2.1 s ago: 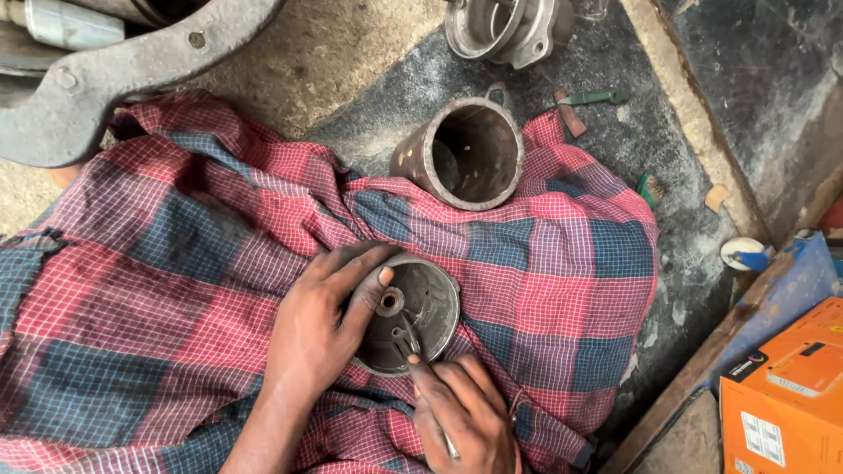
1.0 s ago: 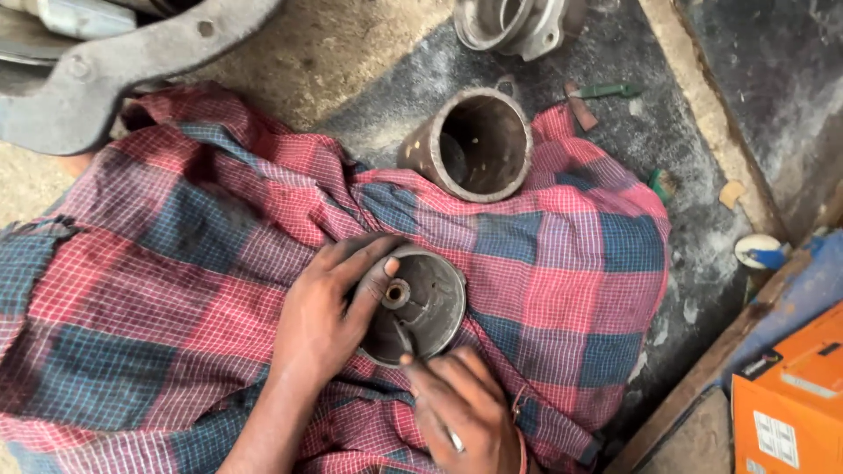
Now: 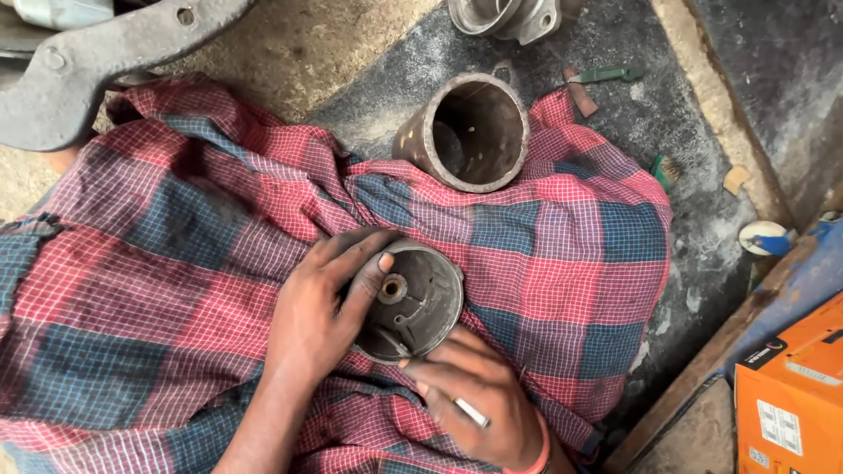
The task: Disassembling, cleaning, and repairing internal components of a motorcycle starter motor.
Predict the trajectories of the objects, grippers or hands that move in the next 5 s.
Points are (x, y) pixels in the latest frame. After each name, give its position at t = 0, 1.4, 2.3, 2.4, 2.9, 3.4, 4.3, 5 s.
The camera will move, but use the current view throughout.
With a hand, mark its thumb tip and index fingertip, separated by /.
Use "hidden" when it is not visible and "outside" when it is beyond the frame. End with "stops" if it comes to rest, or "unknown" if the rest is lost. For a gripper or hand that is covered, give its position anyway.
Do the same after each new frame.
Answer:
thin metal scraper with yellow band: (433, 378) (469, 359) (440, 363) (441, 367) (437, 350) (439, 339) (425, 366) (456, 363)
right hand: (430, 379)/(414, 355) (450, 366)/(436, 344) (430, 367)/(416, 352) (434, 364)/(420, 349) (425, 352)/(413, 342) (423, 346)/(408, 333) (403, 344)/(400, 330) (445, 367)/(442, 342)

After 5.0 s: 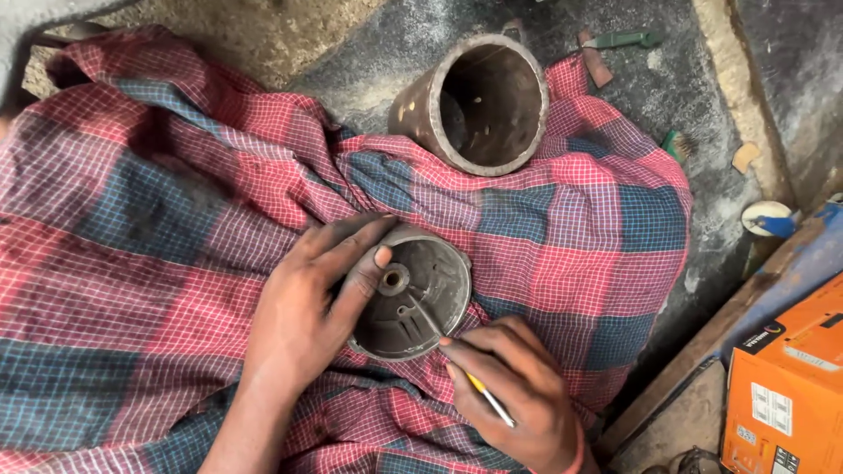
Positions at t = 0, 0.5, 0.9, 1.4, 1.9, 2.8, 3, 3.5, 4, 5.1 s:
thin metal scraper with yellow band: (462, 362) (437, 370) (430, 348) (422, 349) (428, 380) (476, 348) (469, 329) (471, 330) (476, 328) (478, 327)
right hand: (449, 366)/(447, 341) (426, 379)/(426, 352) (437, 376)/(431, 353) (428, 382)/(420, 354) (428, 377)/(423, 360) (459, 337)/(457, 318) (461, 335)/(459, 315) (459, 334)/(456, 314) (460, 327)/(455, 309) (463, 322)/(459, 305)

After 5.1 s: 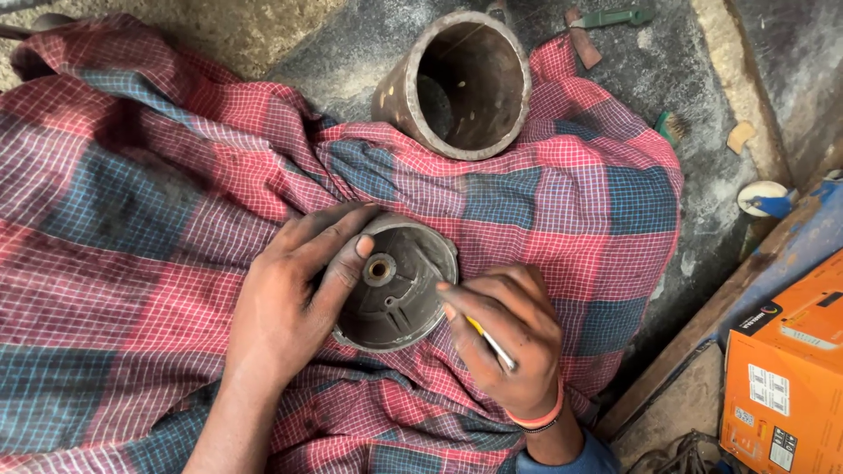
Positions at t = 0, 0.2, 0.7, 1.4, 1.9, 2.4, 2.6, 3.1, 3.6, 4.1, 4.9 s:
thin metal scraper with yellow band: (468, 315) (468, 312) (475, 317) (490, 329) (478, 324) (482, 336) (469, 348) (455, 354) (453, 365) (441, 356) (460, 363)
left hand: (368, 245)/(371, 203) (369, 246)/(372, 203) (368, 245)/(370, 203) (367, 246)/(369, 203) (366, 249)/(369, 205) (363, 250)/(365, 206) (365, 252)/(365, 208) (366, 255)/(368, 210) (364, 254)/(364, 209) (367, 261)/(369, 216) (382, 271)/(379, 222)
right hand: (452, 310)/(447, 293) (449, 307)/(447, 287) (455, 302)/(460, 282) (473, 315)/(475, 296) (458, 318)/(456, 309) (459, 325)/(455, 317) (450, 334)/(445, 325) (446, 338)/(440, 326) (440, 365)/(429, 346) (431, 369)/(425, 354) (448, 367)/(430, 354)

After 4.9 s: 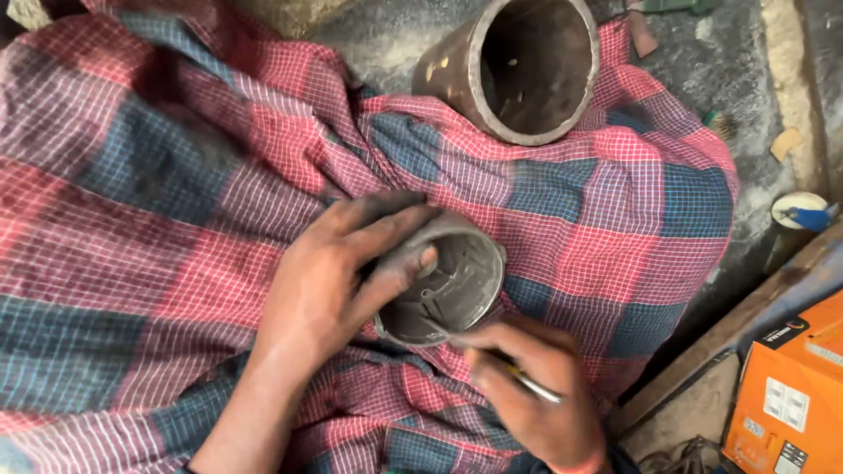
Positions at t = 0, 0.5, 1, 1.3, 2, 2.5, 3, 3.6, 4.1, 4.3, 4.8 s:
thin metal scraper with yellow band: (493, 358) (477, 374) (471, 362) (470, 358) (458, 368) (473, 372) (468, 319) (491, 320) (491, 323) (476, 320) (458, 336)
left hand: (425, 261)/(423, 208) (422, 280)/(439, 228) (426, 279)/(437, 237) (421, 274)/(435, 235) (410, 269)/(419, 231) (406, 252)/(408, 220) (405, 231)/(407, 211) stops
right hand: (480, 362)/(461, 347) (465, 377)/(452, 361) (453, 371)/(441, 359) (460, 377)/(436, 357) (434, 357)/(411, 347) (439, 358)/(416, 345) (459, 336)/(447, 295) (474, 332)/(454, 306) (461, 326)/(454, 295) (460, 312)/(457, 279) (445, 330)/(436, 306)

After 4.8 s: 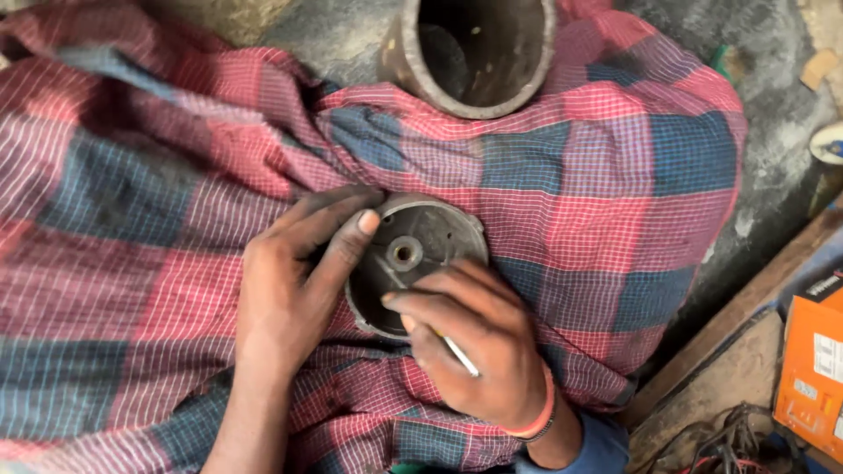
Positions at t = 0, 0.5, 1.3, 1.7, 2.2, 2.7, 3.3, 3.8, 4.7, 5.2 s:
thin metal scraper with yellow band: (428, 317) (426, 311) (424, 321) (425, 332) (444, 336) (464, 323) (483, 304) (551, 326) (564, 351) (543, 313)
left hand: (367, 220)/(365, 196) (366, 219)/(366, 196) (368, 220)/(369, 195) (369, 223)/(370, 193) (370, 224)/(372, 196) (372, 229)/(373, 199) (371, 227)/(371, 197) (372, 228)/(371, 203) (369, 241)/(364, 206) (382, 254)/(372, 208)
right hand: (415, 313)/(402, 290) (419, 304)/(403, 278) (413, 318)/(398, 293) (412, 336)/(394, 311) (430, 333)/(413, 309) (449, 292)/(436, 264) (469, 289)/(460, 274) (517, 307)/(499, 284) (498, 336)/(491, 319) (507, 309)/(497, 285)

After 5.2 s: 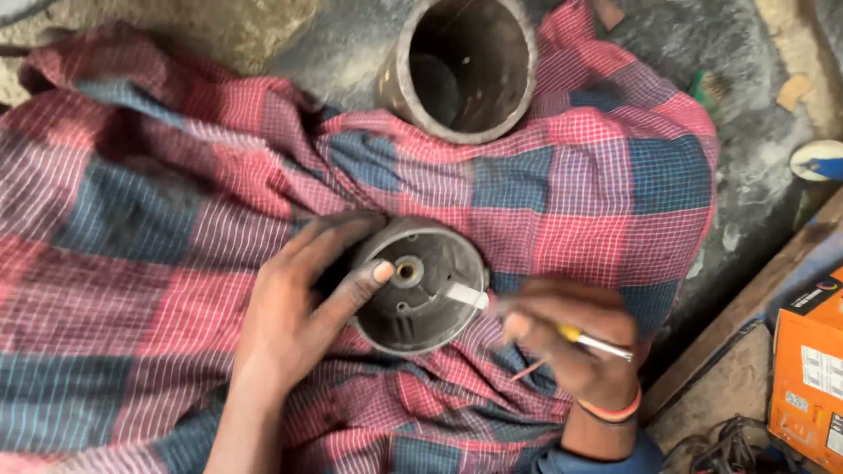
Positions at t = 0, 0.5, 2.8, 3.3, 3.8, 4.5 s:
round metal motor end cap: (418, 286) (409, 288) (628, 47) (803, 44) (379, 283) outside
thin metal scraper with yellow band: (540, 323) (561, 395) (424, 247) stops
right hand: (503, 320)/(493, 296) (536, 383)/(535, 376) (588, 78)/(666, 10) outside (410, 391)/(434, 317) (659, 220)/(656, 211)

